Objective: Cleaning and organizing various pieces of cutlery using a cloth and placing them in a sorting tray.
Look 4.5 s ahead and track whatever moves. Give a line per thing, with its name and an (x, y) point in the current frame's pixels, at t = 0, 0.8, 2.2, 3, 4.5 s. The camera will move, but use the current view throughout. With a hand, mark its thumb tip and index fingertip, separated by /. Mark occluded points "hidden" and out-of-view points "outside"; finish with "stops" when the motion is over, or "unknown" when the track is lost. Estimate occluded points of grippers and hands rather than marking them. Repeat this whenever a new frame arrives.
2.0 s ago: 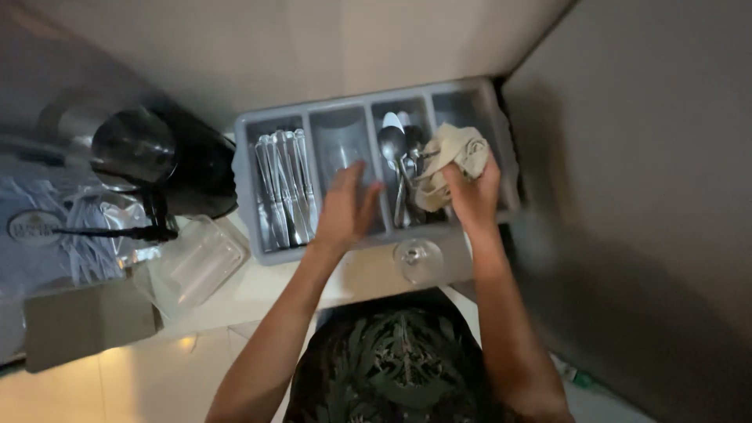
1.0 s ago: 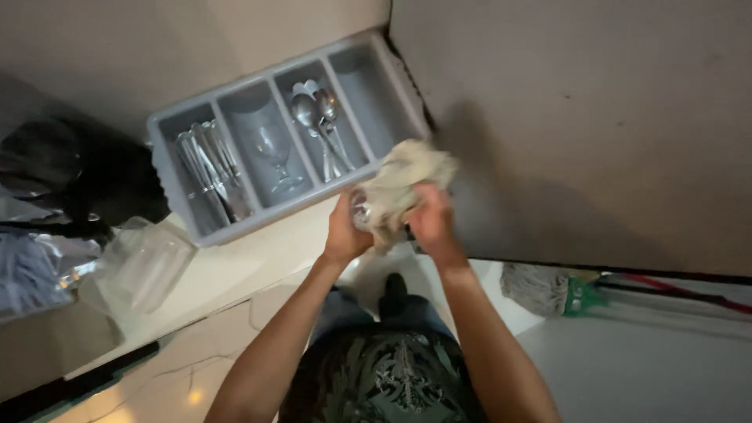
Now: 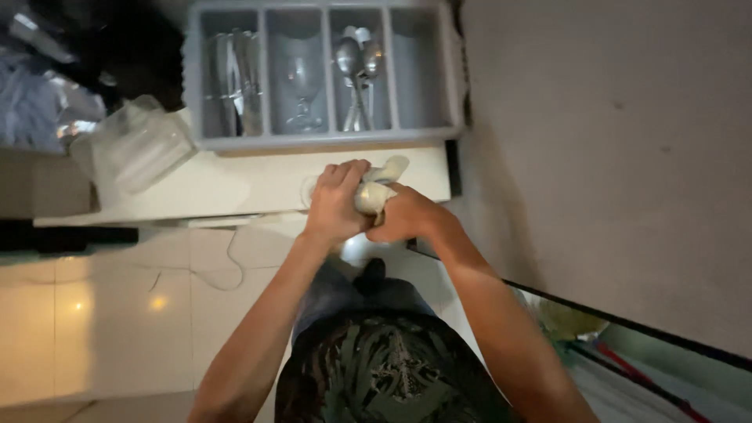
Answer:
beige cloth: (376, 190) (383, 178) (360, 216) (367, 173) (375, 198)
clear stemmed glass: (353, 194) (323, 198) (302, 187) (302, 190) (272, 171)
left hand: (373, 214)/(367, 165) (353, 214)/(324, 171) (326, 178)/(301, 154) (268, 179)/(278, 176) (288, 161)/(256, 134)
right hand: (372, 236)/(371, 204) (418, 180)/(413, 171) (370, 174)/(364, 175) (379, 152)/(359, 146) (305, 175)/(299, 159)

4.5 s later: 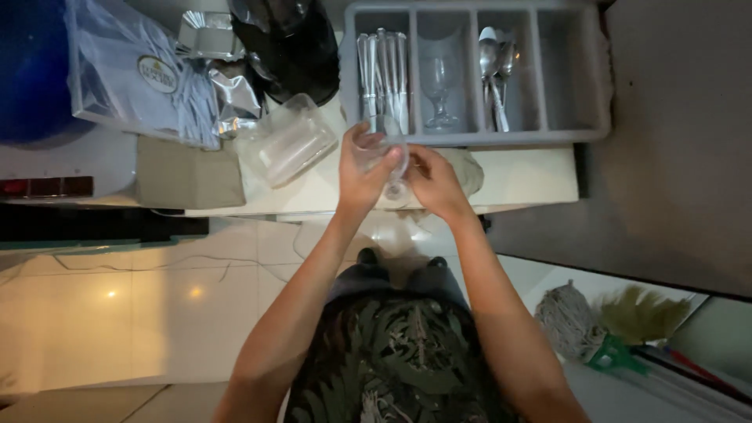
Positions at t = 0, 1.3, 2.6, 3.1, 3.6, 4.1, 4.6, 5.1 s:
beige cloth: (461, 174) (461, 174) (461, 174) (461, 174) (461, 174) (461, 174) (441, 178) (476, 165)
clear stemmed glass: (385, 162) (653, 62) (697, 31) (679, 36) (660, 26) stops
left hand: (397, 154)/(367, 125) (558, 95)/(548, 74) (604, 71)/(591, 42) (591, 78)/(593, 47) (581, 98)/(593, 72) (525, 129)/(529, 121) (484, 170)/(490, 159) (457, 160)/(472, 146)
right hand: (409, 168)/(402, 152) (542, 143)/(562, 117) (590, 102)/(634, 71) (579, 111)/(616, 85) (585, 122)/(617, 97) (539, 145)/(552, 123) (496, 157)/(502, 151) (460, 180)/(493, 141)

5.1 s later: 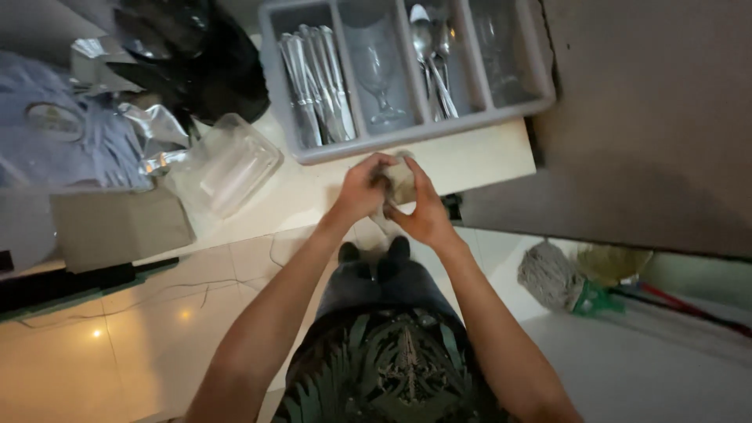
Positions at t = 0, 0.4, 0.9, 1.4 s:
beige cloth: (396, 188) (396, 167) (386, 153) (354, 148)
clear plastic container: (228, 168) (228, 168) (228, 168) (278, 157)
left hand: (382, 181)/(393, 164) (371, 162)/(368, 155) (319, 188)/(306, 166) (301, 185)/(270, 156)
right hand: (385, 205)/(407, 161) (392, 178)/(406, 133) (378, 164)/(386, 126) (340, 155)/(353, 121)

